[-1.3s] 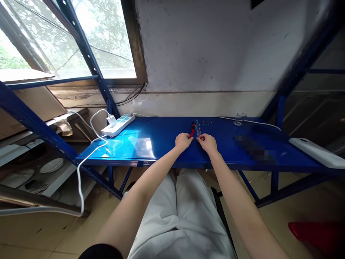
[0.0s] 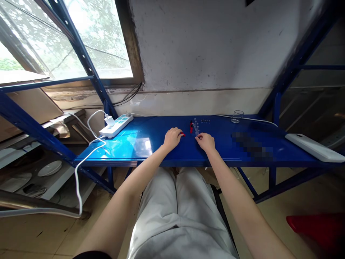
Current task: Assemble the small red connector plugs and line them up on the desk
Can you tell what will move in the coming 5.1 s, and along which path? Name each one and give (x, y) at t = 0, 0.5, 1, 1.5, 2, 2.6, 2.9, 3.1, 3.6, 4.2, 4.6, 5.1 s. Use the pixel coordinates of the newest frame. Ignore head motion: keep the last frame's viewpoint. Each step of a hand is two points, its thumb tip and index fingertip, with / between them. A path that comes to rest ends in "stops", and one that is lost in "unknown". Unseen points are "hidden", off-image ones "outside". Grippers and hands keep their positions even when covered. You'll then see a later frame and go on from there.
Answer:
red connector plug: (182, 135) (166, 129) (168, 131) (170, 132) (176, 133) (169, 133) (169, 133) (169, 132) (154, 128) stops
clear connector insert: (196, 135) (179, 124) (175, 132) (176, 133) hidden hidden hidden hidden hidden hidden hidden hidden
left hand: (182, 133)/(182, 133) (163, 129)/(164, 129) (166, 131)/(166, 130) (168, 131)/(169, 130) (175, 135)/(175, 129) (171, 135)/(171, 135) (172, 135)/(171, 136) (172, 134)/(171, 136) (155, 132)/(154, 133) stops
right hand: (196, 137)/(197, 138) (179, 129)/(180, 130) (178, 135)/(178, 136) (179, 136)/(179, 136) (178, 135)/(179, 136) (174, 136)/(174, 136) stops

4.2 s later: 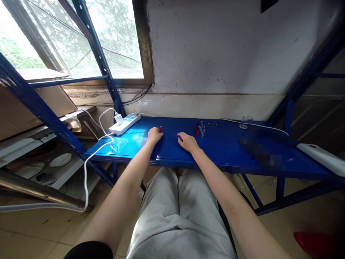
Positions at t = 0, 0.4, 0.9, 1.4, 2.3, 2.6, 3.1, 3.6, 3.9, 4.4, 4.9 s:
left hand: (162, 134)/(161, 134) (162, 134)/(161, 134) (163, 134)/(160, 134) (179, 138)/(179, 137) (197, 136)/(197, 130) (194, 134)/(194, 133) (192, 133)/(192, 132) (193, 133)/(192, 133) (194, 134)/(193, 131) (195, 140)/(199, 128) (194, 140)/(198, 131)
right hand: (180, 138)/(176, 136) (180, 138)/(177, 136) (181, 137)/(178, 137) (188, 133)/(187, 134) (201, 137)/(203, 137) (201, 136)/(202, 137) (201, 136)/(201, 137) (201, 137)/(201, 138) (202, 137)/(201, 139) (201, 136)/(201, 139) (199, 135)/(201, 138)

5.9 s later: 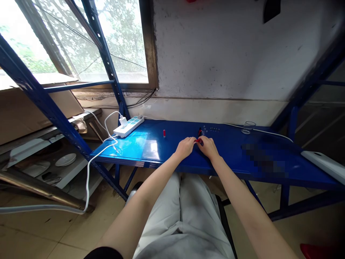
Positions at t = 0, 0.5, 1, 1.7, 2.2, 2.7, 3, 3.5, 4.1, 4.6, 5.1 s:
red connector plug: (198, 141) (186, 128) (168, 133) (168, 134) (168, 134) (170, 138) stops
black connector plug: (200, 133) (200, 133) (200, 133) (200, 133) (200, 133) (200, 133) (200, 133) (200, 132) (200, 131) (191, 137) (189, 139)
left hand: (195, 142)/(196, 142) (184, 125)/(185, 125) (168, 131)/(169, 130) (167, 131)/(168, 130) (167, 132)/(169, 130) (171, 132)/(172, 128) (176, 134)/(178, 131) (198, 141)/(203, 131) (198, 135)/(199, 136) (189, 137)/(189, 136) (188, 139)/(187, 139)
right hand: (198, 142)/(198, 141) (197, 142)/(197, 139) (197, 142)/(197, 139) (198, 142)/(197, 139) (198, 142)/(197, 140) (198, 142)/(197, 140) (198, 142)/(197, 140) (208, 140)/(208, 142) (206, 141)/(206, 140) (204, 139)/(206, 139) (203, 138)/(204, 139)

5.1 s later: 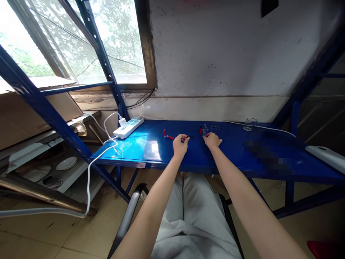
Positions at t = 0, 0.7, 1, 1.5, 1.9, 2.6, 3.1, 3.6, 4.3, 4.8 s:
black connector plug: (190, 137) (190, 136) (190, 136) (195, 137) (196, 137) (193, 138) (192, 138) (182, 134) (175, 135) (174, 134)
clear connector insert: (205, 135) (194, 137) (194, 137) hidden hidden hidden hidden hidden hidden hidden
left hand: (189, 138)/(188, 137) (186, 137)/(185, 137) (187, 137)/(186, 136) (191, 141)/(194, 133) (191, 141)/(195, 133) (190, 139)/(190, 137) (190, 138)/(190, 137) (180, 131)/(181, 130) (174, 133)/(175, 131) (172, 133)/(175, 131)
right hand: (204, 136)/(206, 137) (196, 139)/(196, 141) (196, 139)/(196, 141) (196, 138)/(197, 140) (196, 138)/(197, 140) (194, 139)/(194, 140) stops

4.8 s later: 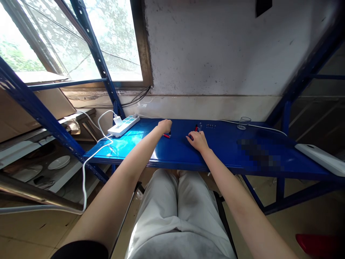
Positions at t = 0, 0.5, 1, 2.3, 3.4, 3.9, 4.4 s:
red connector plug: (197, 129) (197, 129) (197, 129) (194, 131) (186, 135) stops
left hand: (168, 131)/(170, 129) (168, 132)/(170, 129) (177, 126)/(180, 121) (193, 132)/(193, 132) (185, 136)/(184, 136) stops
right hand: (187, 136)/(188, 137) (187, 136)/(189, 137) (195, 131)/(195, 134) (199, 136)/(198, 133) (195, 134)/(198, 131) (194, 134)/(195, 133) (200, 129)/(200, 132)

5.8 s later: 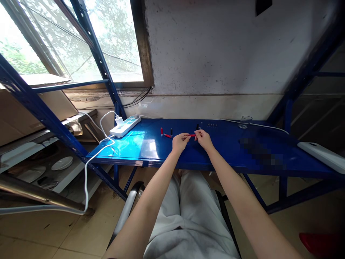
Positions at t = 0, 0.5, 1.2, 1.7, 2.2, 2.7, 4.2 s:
red connector plug: (192, 135) (191, 129) (175, 132) stops
left hand: (190, 137)/(190, 135) (190, 127)/(189, 127) (175, 129)/(175, 129) (174, 130)/(175, 129) (173, 129)/(174, 129) (172, 130)/(174, 130) (189, 135)/(189, 139)
right hand: (196, 131)/(194, 134) (200, 129)/(196, 130) (199, 130)/(195, 132) (199, 130)/(195, 133) (199, 130)/(195, 133) (199, 130)/(195, 133) (201, 131)/(204, 128)

